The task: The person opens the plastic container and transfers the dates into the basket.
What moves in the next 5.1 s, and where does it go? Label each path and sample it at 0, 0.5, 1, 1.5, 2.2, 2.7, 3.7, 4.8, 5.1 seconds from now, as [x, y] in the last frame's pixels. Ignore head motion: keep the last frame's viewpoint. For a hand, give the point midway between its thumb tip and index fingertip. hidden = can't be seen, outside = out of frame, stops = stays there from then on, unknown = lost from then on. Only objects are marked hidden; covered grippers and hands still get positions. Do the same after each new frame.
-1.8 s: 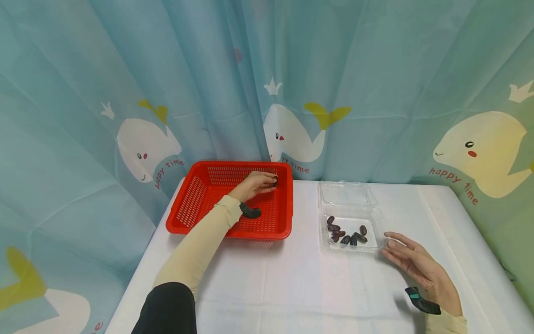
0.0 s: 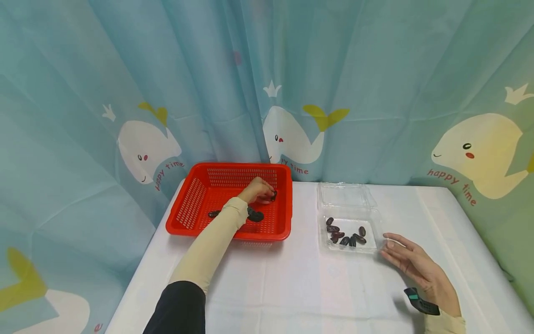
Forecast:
left hand: [274, 193] [275, 184] [283, 180] [296, 191] [328, 214] [348, 229] [360, 238] [364, 243] [365, 241]

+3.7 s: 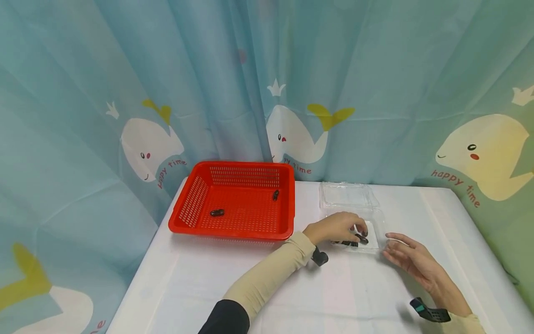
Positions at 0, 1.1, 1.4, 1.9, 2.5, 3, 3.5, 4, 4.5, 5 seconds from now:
dark date: [365, 232] [366, 234] [366, 234] [365, 229] [365, 223] [356, 206] [333, 194] [305, 185] [288, 185] [274, 187]
left hand: [363, 238] [366, 244] [367, 242] [366, 234] [366, 226] [357, 209] [336, 194] [307, 183] [288, 182] [273, 185]

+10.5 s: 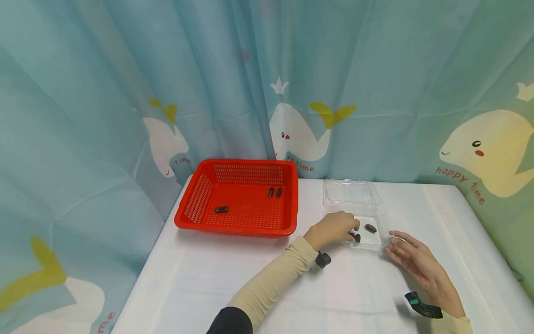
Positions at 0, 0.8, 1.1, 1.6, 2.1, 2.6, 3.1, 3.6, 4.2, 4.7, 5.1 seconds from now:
reddish-brown date: hidden hidden hidden hidden hidden [356, 227] [363, 225] [363, 222] [332, 200] [300, 191] [282, 187]
left hand: [355, 238] [351, 237] [348, 233] [352, 234] [351, 233] [358, 233] [369, 230] [368, 219] [334, 195] [302, 185] [283, 181]

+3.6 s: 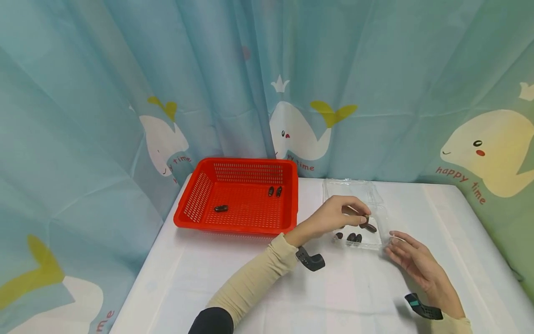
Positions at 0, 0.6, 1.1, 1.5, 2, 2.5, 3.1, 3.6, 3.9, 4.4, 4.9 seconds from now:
reddish-brown date: [364, 222] [332, 199] [301, 190] [283, 186] [269, 182] [262, 186] [261, 189] stops
left hand: [369, 219] [335, 194] [303, 184] [283, 180] [267, 177] [262, 183] [262, 186] [264, 189] [264, 189] [260, 181] [266, 177]

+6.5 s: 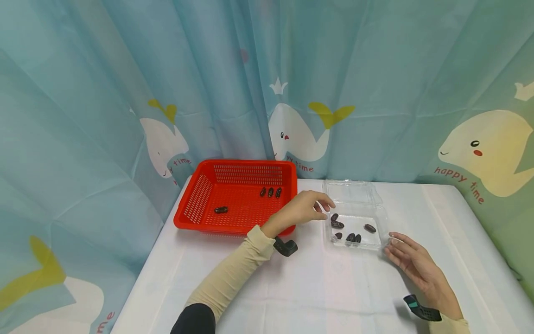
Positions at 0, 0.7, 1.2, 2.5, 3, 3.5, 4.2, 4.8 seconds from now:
dark date: [358, 238] [358, 238] [358, 238] [358, 237] [360, 238] [365, 230] [359, 223] [340, 212]
left hand: [331, 213] [350, 225] [357, 230] [361, 243] [362, 243] [365, 234] [357, 225] [339, 216]

